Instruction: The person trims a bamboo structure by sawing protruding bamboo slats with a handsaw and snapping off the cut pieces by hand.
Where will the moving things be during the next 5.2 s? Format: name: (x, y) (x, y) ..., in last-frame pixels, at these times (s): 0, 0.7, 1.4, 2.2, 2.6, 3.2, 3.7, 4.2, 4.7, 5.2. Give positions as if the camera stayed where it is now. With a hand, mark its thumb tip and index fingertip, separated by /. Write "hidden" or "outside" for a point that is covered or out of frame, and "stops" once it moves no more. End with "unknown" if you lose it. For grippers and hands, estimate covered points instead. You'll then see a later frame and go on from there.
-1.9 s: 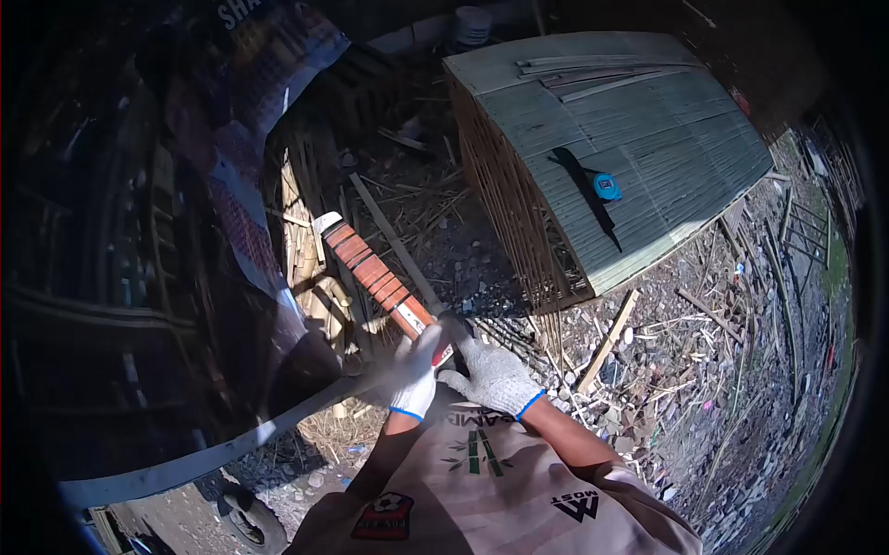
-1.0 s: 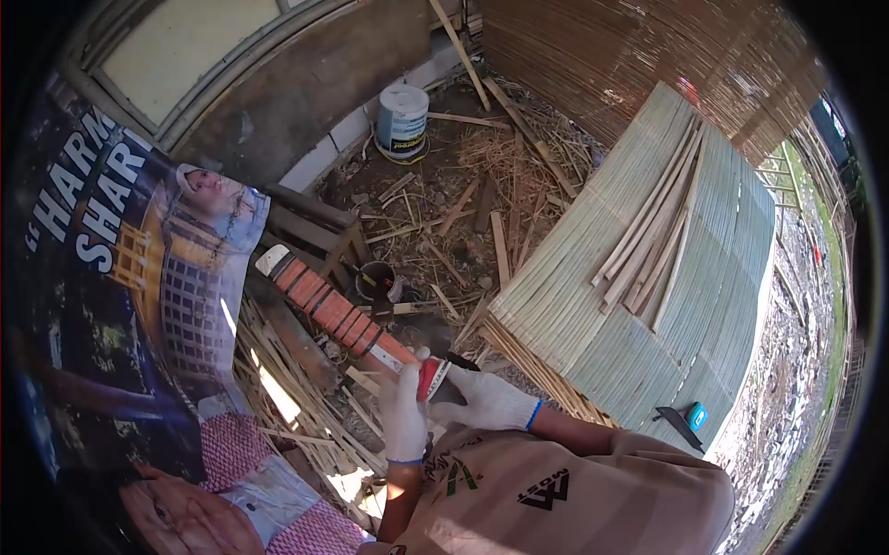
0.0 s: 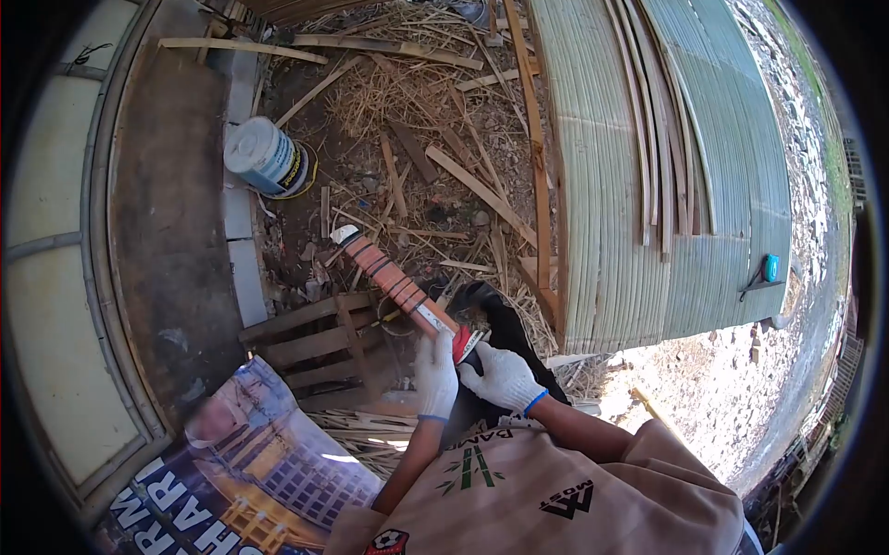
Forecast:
machete in orange-brown banded sheath: (408, 294) (545, 362) (625, 344) (607, 314) (608, 312) (607, 307) (606, 302) (600, 305) (563, 284) (563, 284)
handsaw with wooden handle: hidden hidden hidden hidden hidden (448, 333) (450, 331) (462, 346) (497, 338) (570, 385)
left hand: (447, 334)/(445, 327) (516, 385)/(509, 364) (526, 309)/(502, 290) (481, 291)/(480, 296) (537, 326)/(510, 304) (493, 319)/(486, 308) (424, 352)/(428, 344) (495, 352)/(481, 337) (497, 349)/(491, 315) (569, 388)/(568, 359)
right hand: (463, 368)/(478, 350) (560, 408)/(572, 405) (614, 371)/(614, 374) (593, 344)/(599, 347) (593, 341)/(596, 344) (608, 307)/(610, 309) (590, 313)/(595, 310) (584, 325)/(591, 320) (591, 321)/(594, 318) (577, 399)/(586, 385)

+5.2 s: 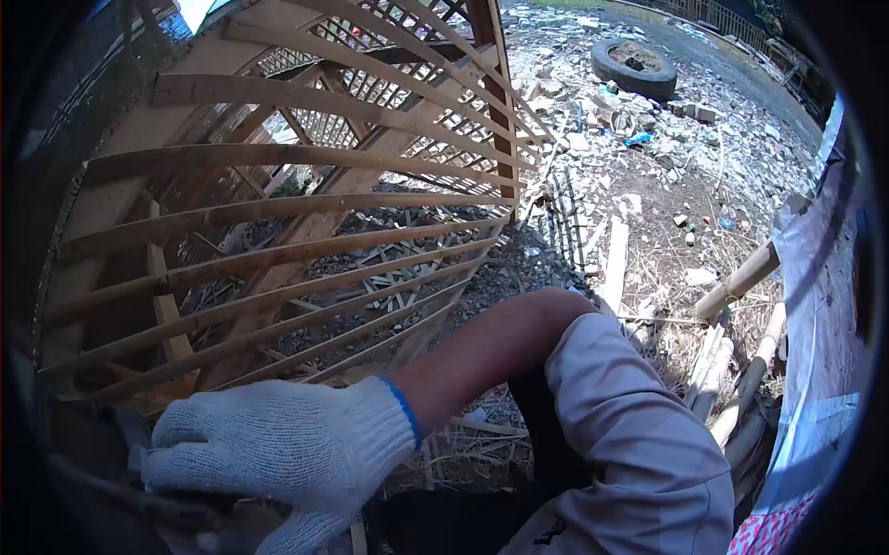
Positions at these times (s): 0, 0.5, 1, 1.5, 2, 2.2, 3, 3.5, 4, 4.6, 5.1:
handsaw with wooden handle: (97, 465) outside (576, 51) (549, 35) (569, 56) (556, 42) (522, 100) (517, 97) (513, 111) (513, 110) (519, 94)
left hand: (193, 520)/(151, 442) (545, 115)/(493, 94) (520, 77)/(526, 64) (511, 84)/(498, 75) (500, 71)/(497, 70) (502, 72)/(498, 72) (515, 83)/(496, 74) stops
right hand: outside/(174, 477) (535, 106)/(534, 27) (587, 95)/(593, 88) (557, 74)/(560, 64) (598, 77)/(590, 75) (595, 51)/(583, 56) (536, 152)/(528, 147) (529, 150)/(522, 146) (529, 170)/(523, 163) (527, 164)/(521, 157) (527, 145)/(527, 141)

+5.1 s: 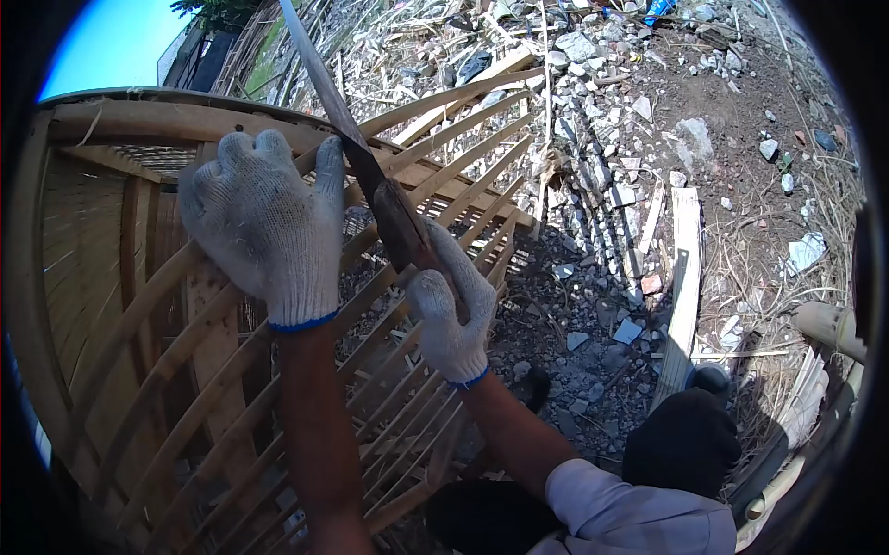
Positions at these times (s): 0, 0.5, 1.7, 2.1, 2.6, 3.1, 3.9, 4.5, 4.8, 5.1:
handsaw with wooden handle: (354, 146) (370, 171) (359, 156) (365, 170) (411, 199) (388, 111) (530, 155) (392, 168) (399, 158) (546, 75)
left hand: (329, 144)/(272, 172) (309, 133)/(270, 167) (325, 139)/(271, 169) (327, 137)/(272, 170) (239, 106)/(205, 81) (160, 33)/(147, 13) outside (234, 18)/outside (246, 12)/outside outside
right hand: (420, 276)/(436, 223) (447, 311)/(444, 260) (442, 294)/(440, 241) (443, 299)/(443, 246) (516, 352)/(515, 280) (584, 381)/(576, 288) (421, 387)/(454, 336) (465, 386)/(483, 312) (483, 377)/(513, 302) (435, 382)/(516, 317)

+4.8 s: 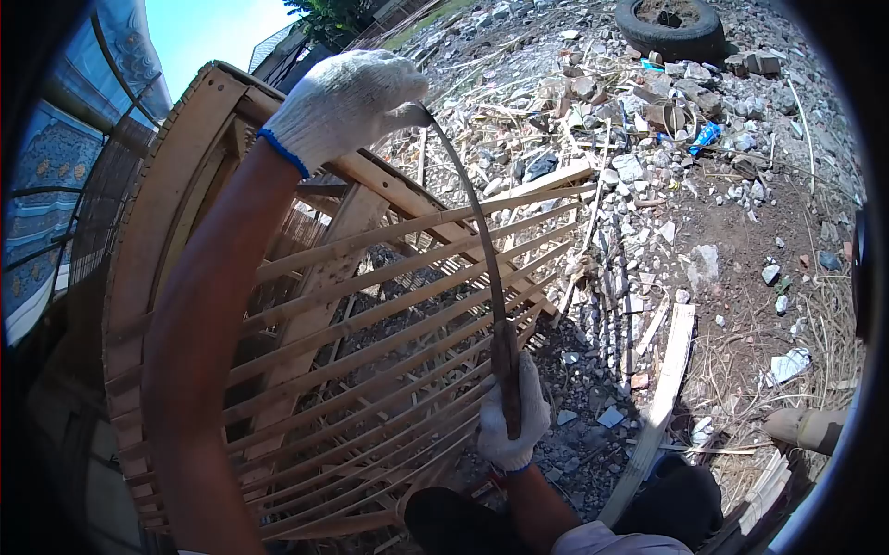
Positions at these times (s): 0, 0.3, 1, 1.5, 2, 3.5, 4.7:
handsaw with wooden handle: (488, 247) (571, 223) (463, 249) (443, 252) (487, 224) (451, 246) (449, 225)
left hand: (416, 111)/(411, 87) (501, 131)/(467, 132) (427, 105)/(436, 89) (438, 41)/(433, 87) (420, 172)/(397, 156) (415, 230)/(398, 213) (420, 225)/(399, 213)
right hand: (494, 393)/(525, 347) (465, 385)/(526, 352) (473, 378)/(494, 335) (531, 393)/(534, 348) (527, 341)/(527, 297) (485, 343)/(484, 314) (487, 334)/(484, 303)

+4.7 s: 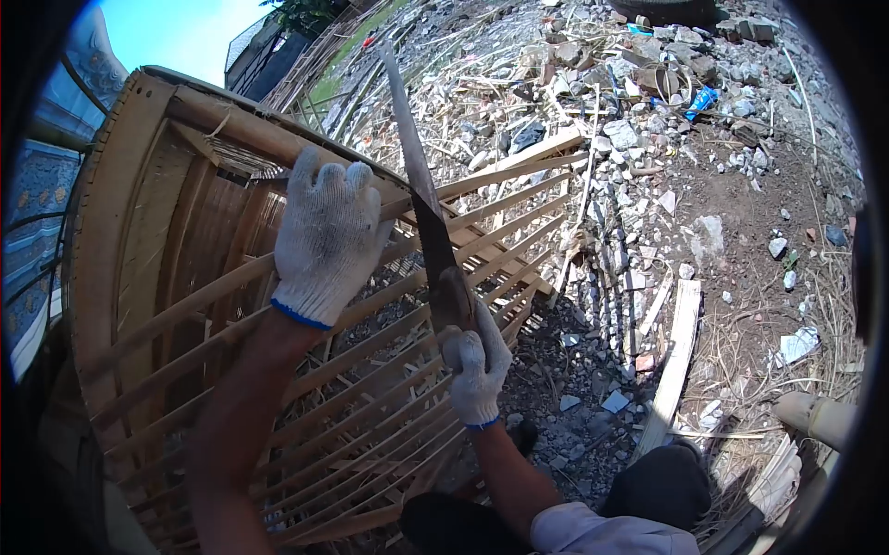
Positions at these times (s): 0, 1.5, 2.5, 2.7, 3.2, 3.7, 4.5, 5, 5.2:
handsaw with wooden handle: (426, 208) (632, 288) (632, 288) (632, 288) (632, 288) (632, 288) (624, 298) (562, 193) (493, 227)
thin bamboo slat end piece: (510, 172) (525, 180) (602, 134) (626, 123) (572, 261) (524, 346) stops
left hand: (388, 213)/(362, 202) (377, 150)/(351, 155) (396, 141)/(371, 158) (384, 138)/(357, 145) (379, 261)/(371, 244) (382, 192)/(321, 155) (378, 200)/(326, 153) (384, 206)/(335, 162) (418, 228)/(383, 187)
right hand: (474, 332)/(470, 295) (572, 155)/(559, 156) (639, 95)/(630, 105) (657, 80)/(637, 93) (544, 319)/(537, 322) (562, 356)/(589, 336) (573, 353)/(596, 323) (593, 290)/(575, 271) (525, 312)/(523, 288)

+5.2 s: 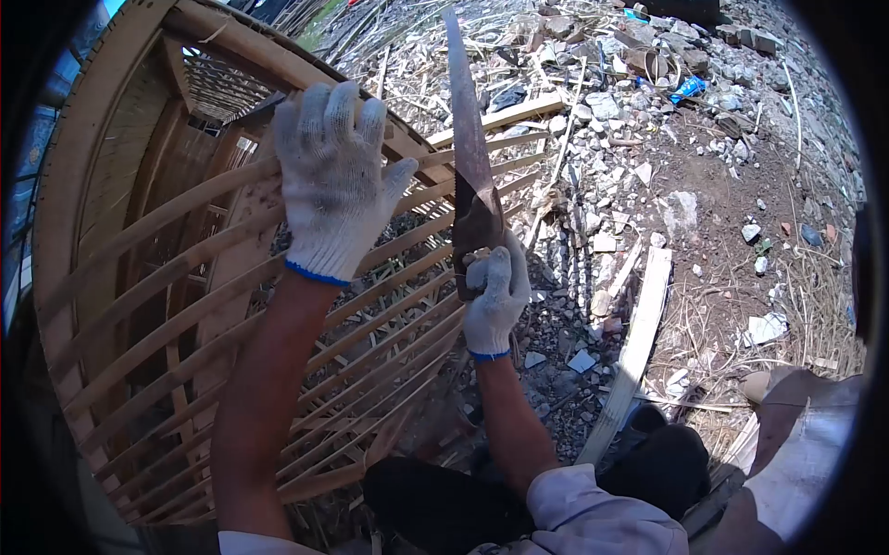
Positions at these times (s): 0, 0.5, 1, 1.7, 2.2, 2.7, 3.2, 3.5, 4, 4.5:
handsaw with wooden handle: (472, 166) (442, 176) (443, 155) (450, 187) (446, 165) (444, 165) (446, 183) (446, 183) (443, 187) (445, 171)
left hand: (399, 153)/(369, 107) (421, 159)/(393, 110) (416, 155)/(383, 94) (424, 151)/(392, 90) (420, 155)/(387, 91) (426, 155)/(392, 93) (423, 156)/(385, 92) (424, 154)/(386, 89) (424, 151)/(390, 115) (423, 154)/(404, 108)
right hand: (500, 251)/(498, 229) (471, 277)/(469, 256) (460, 261)/(466, 241) (456, 285)/(464, 259) (459, 266)/(462, 244) (455, 269)/(460, 248) (459, 284)/(463, 258) (455, 294)/(458, 273) (453, 291)/(459, 268) (452, 278)/(461, 254)

